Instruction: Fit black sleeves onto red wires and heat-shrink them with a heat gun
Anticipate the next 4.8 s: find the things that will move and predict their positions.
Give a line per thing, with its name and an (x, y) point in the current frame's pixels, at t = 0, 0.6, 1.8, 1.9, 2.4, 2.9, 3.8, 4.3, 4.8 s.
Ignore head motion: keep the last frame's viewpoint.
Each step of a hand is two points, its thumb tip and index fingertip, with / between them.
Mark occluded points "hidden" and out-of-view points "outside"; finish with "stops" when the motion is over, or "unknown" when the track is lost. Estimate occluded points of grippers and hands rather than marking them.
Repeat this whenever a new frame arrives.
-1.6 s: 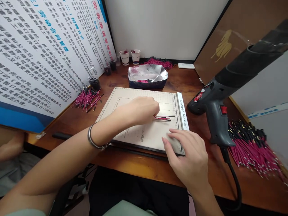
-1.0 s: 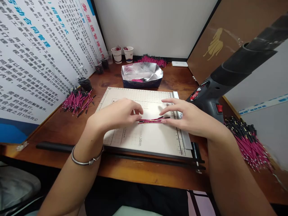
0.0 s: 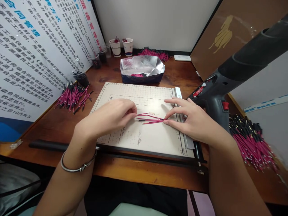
pair of red wires: (145, 115) (155, 115) (160, 112) (162, 111) (160, 113) (162, 114) (161, 117) (158, 116) (167, 118)
left hand: (133, 113)/(131, 118) (143, 113)/(143, 116) (154, 111)/(158, 115) (155, 111)/(159, 114) (159, 114)/(166, 114) (158, 116)/(167, 115) (152, 117)/(159, 120) (162, 120)/(163, 117) (162, 119)/(167, 125)
right hand: (163, 120)/(166, 122) (165, 116)/(161, 116) (168, 113)/(165, 117) (170, 112)/(167, 117) (172, 111)/(171, 115) (172, 112)/(171, 116) (169, 115)/(169, 120) (171, 113)/(171, 119) (171, 117)/(172, 123)

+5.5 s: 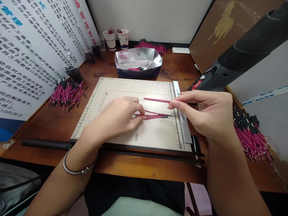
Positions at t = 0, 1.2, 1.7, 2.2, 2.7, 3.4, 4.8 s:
pair of red wires: (158, 100) (153, 101) (149, 101) (148, 103) (151, 128) (155, 100) (158, 104)
single red wire: (151, 112) (153, 108) (163, 93) (177, 86) (164, 105) (159, 106) (158, 106)
left hand: (141, 115)/(142, 118) (144, 109)/(142, 113) (150, 102)/(146, 108) (168, 110)/(162, 112) (158, 116)/(161, 95) (160, 104)/(146, 106) (152, 103)/(150, 106)
right hand: (171, 101)/(169, 106) (167, 101)/(165, 104) (164, 103)/(161, 104) (163, 105)/(162, 106) (161, 127)/(167, 130) (164, 101)/(167, 107) (164, 107)/(163, 109)

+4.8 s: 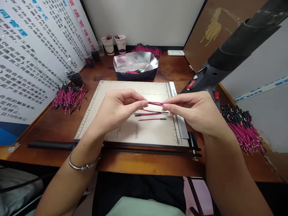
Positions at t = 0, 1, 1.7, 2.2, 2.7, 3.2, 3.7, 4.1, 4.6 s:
red wire with black sleeve: hidden hidden hidden hidden hidden hidden hidden (127, 79) (156, 106)
red wire with black sleeve: hidden hidden hidden hidden hidden hidden hidden (125, 82) (145, 106)
left hand: (150, 103)/(147, 105) (51, 89)/(43, 92) (77, 91)/(74, 91) (83, 102)/(87, 99) (78, 99)/(81, 99) (81, 100)/(77, 103) (77, 96)/(76, 99) (118, 85)/(119, 87) (145, 101)/(141, 106)
right hand: (161, 106)/(160, 107) (161, 101)/(159, 102) (162, 101)/(160, 101) (168, 114)/(164, 110) (160, 117)/(156, 118) (159, 117)/(155, 118) (158, 118)/(155, 119) (165, 107)/(164, 105) (166, 106)/(160, 103)

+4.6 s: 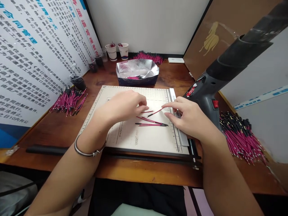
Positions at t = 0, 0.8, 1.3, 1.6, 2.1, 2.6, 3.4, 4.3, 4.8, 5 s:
small bunch of red wires with black sleeves: (153, 123) (153, 123) (153, 123) (153, 123) (153, 123) (152, 123) (153, 119) (148, 119) stops
red wire with black sleeve: (146, 112) (142, 102) (144, 103) (143, 107) (153, 117) (153, 118) (152, 118) (147, 115) stops
red wire with black sleeve: (149, 124) (149, 124) (149, 124) (149, 124) (149, 124) hidden hidden (145, 119) (149, 116) (150, 109)
left hand: (146, 107)/(142, 111) (138, 104)/(142, 106) (136, 107)/(144, 110) (141, 105)/(143, 109) (150, 115)/(151, 119) (148, 116)/(146, 121) (146, 119)/(149, 110) (131, 117)/(130, 119) (134, 114)/(133, 117) (135, 108)/(133, 102)
right hand: (166, 112)/(160, 109) (160, 112)/(151, 113) (161, 112)/(159, 112) (164, 112)/(165, 115) (162, 112)/(162, 117) (164, 120)/(164, 125) (166, 117)/(166, 121) (160, 118)/(159, 122) (159, 117)/(157, 121) (162, 112)/(159, 116)

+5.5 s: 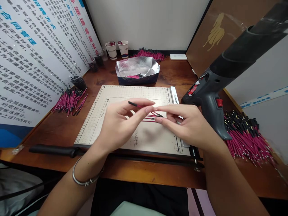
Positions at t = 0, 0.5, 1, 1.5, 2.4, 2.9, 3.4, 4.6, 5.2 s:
small bunch of red wires with black sleeves: (148, 119) (153, 121) (152, 120) (153, 121) (156, 119) (156, 122) (153, 122) (164, 125) (168, 126)
red wire with black sleeve: (157, 114) (157, 114) (157, 114) (157, 114) (157, 114) (157, 114) (154, 110) (167, 119) (172, 121)
red wire with black sleeve: (140, 107) (150, 118) (151, 118) hidden hidden hidden hidden hidden hidden
left hand: (152, 106)/(154, 106) (148, 118)/(147, 120) (147, 119)/(148, 120) (160, 137)/(154, 111) (161, 136)/(152, 114) (167, 136)/(154, 112) (163, 135)/(151, 110) (156, 118)/(156, 121) (163, 117)/(161, 123)
right hand: (156, 116)/(150, 113) (163, 114)/(159, 112) (159, 120)/(157, 122) (163, 126)/(164, 125) (164, 118)/(164, 121) (164, 121)/(163, 125) (164, 115)/(162, 117) (173, 118)/(170, 121) (176, 119)/(172, 122)

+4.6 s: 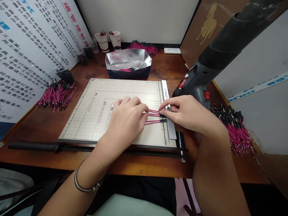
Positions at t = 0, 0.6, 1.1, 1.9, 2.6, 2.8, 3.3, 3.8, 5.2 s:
small bunch of red wires with black sleeves: (153, 118) (157, 119) (157, 119) (157, 119) (155, 118) (156, 116) (161, 117) (154, 115) (147, 114)
left hand: (146, 112)/(145, 114) (152, 110)/(150, 116) (154, 110)/(153, 115) (156, 111)/(152, 114) (152, 120)/(156, 107) (154, 119)/(156, 107) (168, 131)/(159, 110) (174, 145)/(160, 116) (179, 148)/(163, 115)
right hand: (162, 111)/(160, 114) (165, 112)/(161, 115) (165, 113)/(162, 116) (166, 112)/(164, 118) (163, 111)/(161, 114) (165, 112)/(161, 115) (164, 111)/(162, 115) (168, 114)/(163, 116) (167, 110)/(163, 108)

